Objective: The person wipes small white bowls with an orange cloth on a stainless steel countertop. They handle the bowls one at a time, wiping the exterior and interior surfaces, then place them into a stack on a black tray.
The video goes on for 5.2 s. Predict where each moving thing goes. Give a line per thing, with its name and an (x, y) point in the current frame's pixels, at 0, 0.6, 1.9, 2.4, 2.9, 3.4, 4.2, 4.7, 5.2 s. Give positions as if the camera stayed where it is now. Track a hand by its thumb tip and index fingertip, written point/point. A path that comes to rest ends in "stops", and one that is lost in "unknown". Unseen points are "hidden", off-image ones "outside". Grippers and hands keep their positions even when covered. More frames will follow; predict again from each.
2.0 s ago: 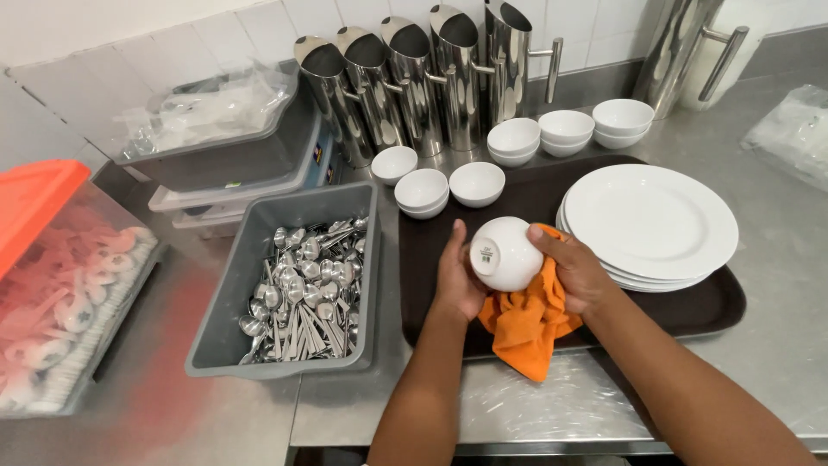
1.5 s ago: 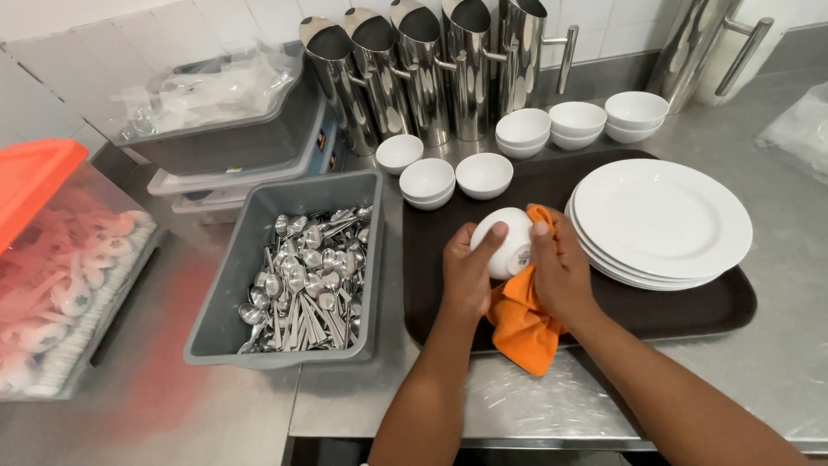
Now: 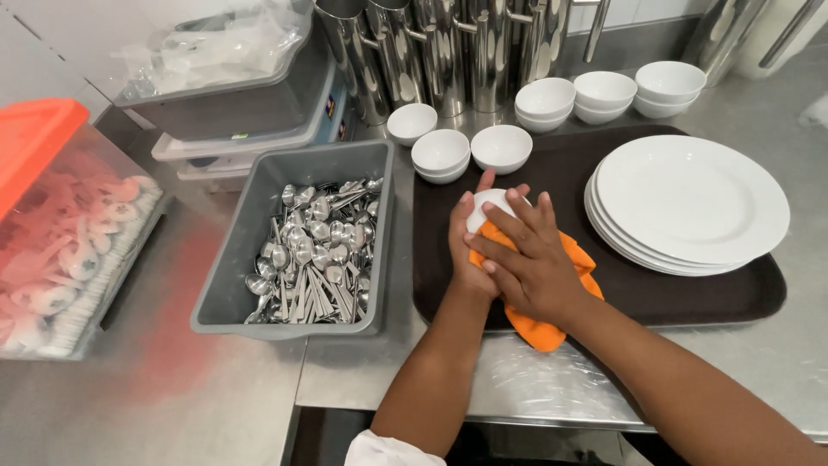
small white bowl: (492, 214) (531, 245) (492, 213) (535, 235) (527, 239) (556, 244) (487, 207) (546, 236) (509, 224)
orange cloth: (543, 287) (554, 302) (526, 285) (541, 301) (547, 310) (552, 303) (510, 268) (556, 286) (547, 302)
left hand: (467, 195)/(490, 172) (505, 212)/(532, 183) (476, 201)/(493, 181) (553, 237)/(513, 175) (564, 251)/(537, 197) (574, 251)/(565, 184) (464, 195)/(489, 171) (583, 253)/(547, 181) (537, 234)/(482, 186)
right hand: (484, 265)/(465, 238) (563, 190)/(559, 161) (500, 257)/(480, 236) (556, 211)/(530, 191) (552, 207)/(507, 227) (561, 208)/(530, 216) (487, 264)/(470, 234) (550, 286)/(524, 186) (533, 215)/(486, 232)

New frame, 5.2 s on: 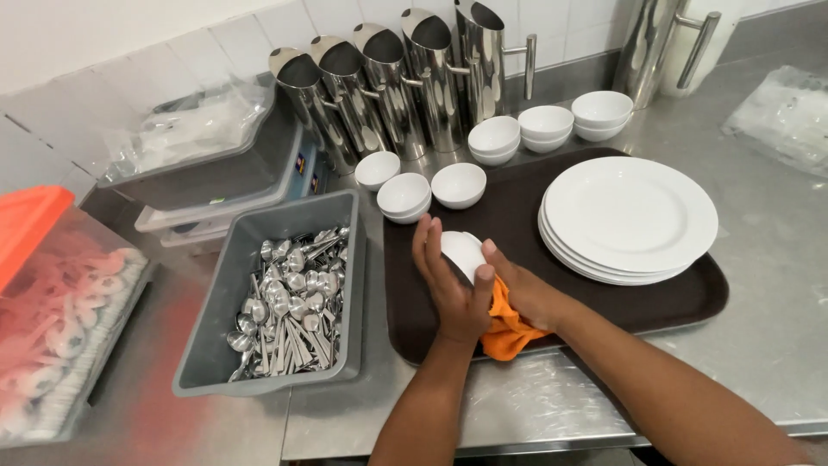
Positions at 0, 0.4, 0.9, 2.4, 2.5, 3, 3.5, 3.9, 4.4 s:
small white bowl: (463, 256) (478, 245) (437, 241) (504, 257) (503, 260) (469, 241) (469, 238) (460, 247) (481, 232)
orange cloth: (507, 326) (500, 309) (470, 297) (542, 280) (538, 281) (493, 302) (482, 297) stops
left hand: (490, 263)/(434, 225) (476, 249)/(468, 208) (404, 239)/(438, 211) (535, 272)/(497, 229) (500, 245)/(500, 235) (454, 235)/(501, 222) (447, 233)/(480, 236) (450, 224)/(486, 229) (472, 219)/(504, 230)
right hand: (481, 247)/(447, 266) (481, 248)/(478, 224) (443, 299)/(422, 271) (510, 205)/(533, 220) (512, 217)/(539, 231) (455, 306)/(463, 251) (444, 309)/(496, 298) (454, 318)/(500, 291) (455, 325)/(474, 262)

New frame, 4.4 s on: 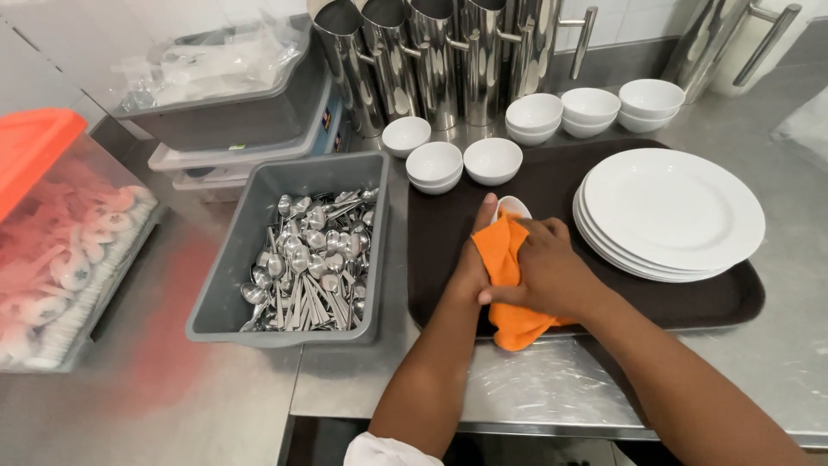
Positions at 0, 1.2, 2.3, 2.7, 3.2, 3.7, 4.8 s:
small white bowl: (512, 214) (494, 222) (522, 213) (502, 166) (491, 149) stops
orange cloth: (510, 278) (523, 269) (532, 286) (524, 288) (518, 296) (520, 293) (527, 291)
left hand: (507, 199)/(535, 214) (523, 220)/(514, 218) (530, 242)/(511, 228) (520, 195)/(493, 196) (506, 173)/(484, 172) (509, 173)/(484, 172) (499, 168)/(490, 171)
right hand: (477, 303)/(499, 244) (486, 260)/(487, 235) (570, 180)/(513, 204) (548, 201)/(501, 256) (524, 216)/(486, 274) (519, 213)/(483, 272) (525, 205)/(487, 269)

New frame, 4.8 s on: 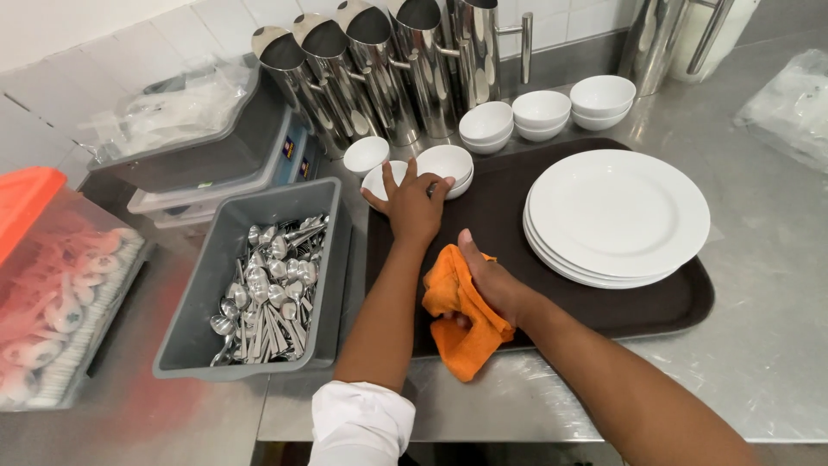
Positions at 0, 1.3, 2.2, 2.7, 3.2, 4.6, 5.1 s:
small white bowl: (366, 155) (366, 155) (368, 153) (368, 147) (350, 123) hidden (455, 268)
orange cloth: (462, 311) (459, 311) (458, 284) (461, 290) (466, 290) (435, 257) (465, 252)
left hand: (448, 180)/(442, 183) (456, 206)/(431, 173) (349, 169)/(352, 172) (356, 170)/(356, 168) (352, 147)/(349, 144) (418, 227)/(444, 214) (434, 225)/(460, 219)
right hand: (444, 228)/(431, 288) (453, 234)/(437, 299) (432, 265)/(452, 255) (434, 267)/(449, 263) (460, 247)/(464, 245) (428, 321)/(403, 279) (457, 252)/(445, 231)

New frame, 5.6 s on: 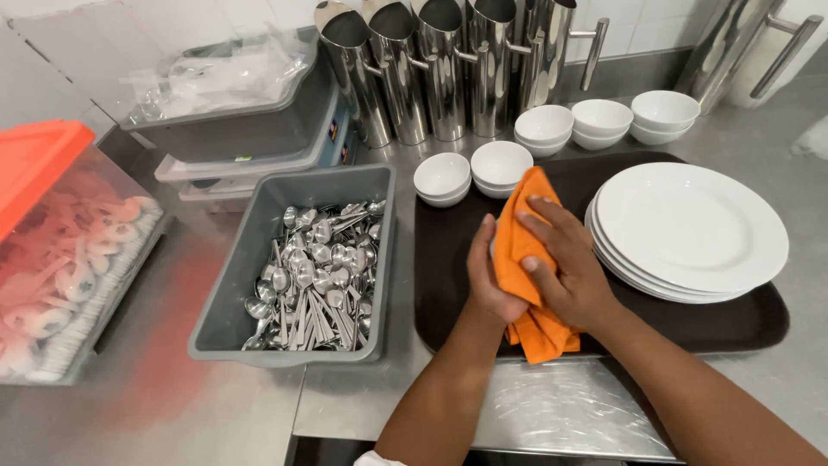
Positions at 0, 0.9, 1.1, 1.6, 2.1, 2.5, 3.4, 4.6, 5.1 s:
small white bowl: (495, 252) (553, 255) (546, 253) (479, 227) (474, 232) (469, 236) (539, 254) (527, 243) (511, 234)
orange cloth: (528, 259) (558, 314) (553, 307) (500, 267) (540, 315) (499, 263) (550, 302) (551, 290) (540, 293)
left hand: (489, 209)/(525, 194) (591, 266)/(549, 193) (569, 250)/(542, 196) (458, 222)/(480, 196) (541, 267)/(509, 205) (445, 224)/(478, 195) (559, 269)/(539, 206) (546, 255)/(523, 200) (499, 240)/(508, 211)
right hand: (529, 255)/(523, 213) (560, 232)/(529, 203) (559, 213)/(543, 238) (488, 298)/(471, 263) (537, 240)/(524, 214) (496, 290)/(486, 254) (535, 253)/(544, 209) (535, 254)/(541, 210) (525, 257)/(532, 214)

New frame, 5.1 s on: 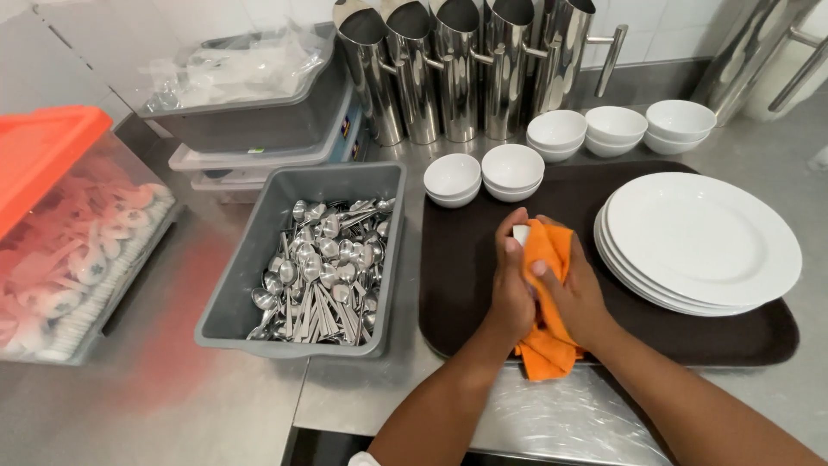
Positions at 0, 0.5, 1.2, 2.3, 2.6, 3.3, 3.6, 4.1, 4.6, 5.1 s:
small white bowl: (521, 237) (497, 235) (544, 263) (546, 246) (554, 266) (564, 271) (518, 238) (509, 247) (540, 256) (574, 263)
orange cloth: (547, 298) (529, 278) (556, 320) (559, 289) (575, 291) (578, 309) (539, 301) (524, 292) (560, 293) (586, 307)
left hand: (509, 242)/(519, 214) (475, 221)/(506, 197) (583, 284)/(546, 212) (554, 305)/(540, 205) (603, 316)/(559, 214) (586, 292)/(572, 222) (507, 240)/(514, 203) (495, 223)/(516, 199) (584, 276)/(541, 204) (587, 275)/(584, 218)
right hand: (534, 261)/(543, 218) (509, 280)/(503, 245) (548, 245)/(545, 218) (539, 288)/(562, 221) (554, 246)/(550, 206) (552, 245)/(551, 203) (535, 271)/(527, 230) (506, 282)/(512, 236) (547, 255)/(548, 217) (562, 246)/(554, 208)

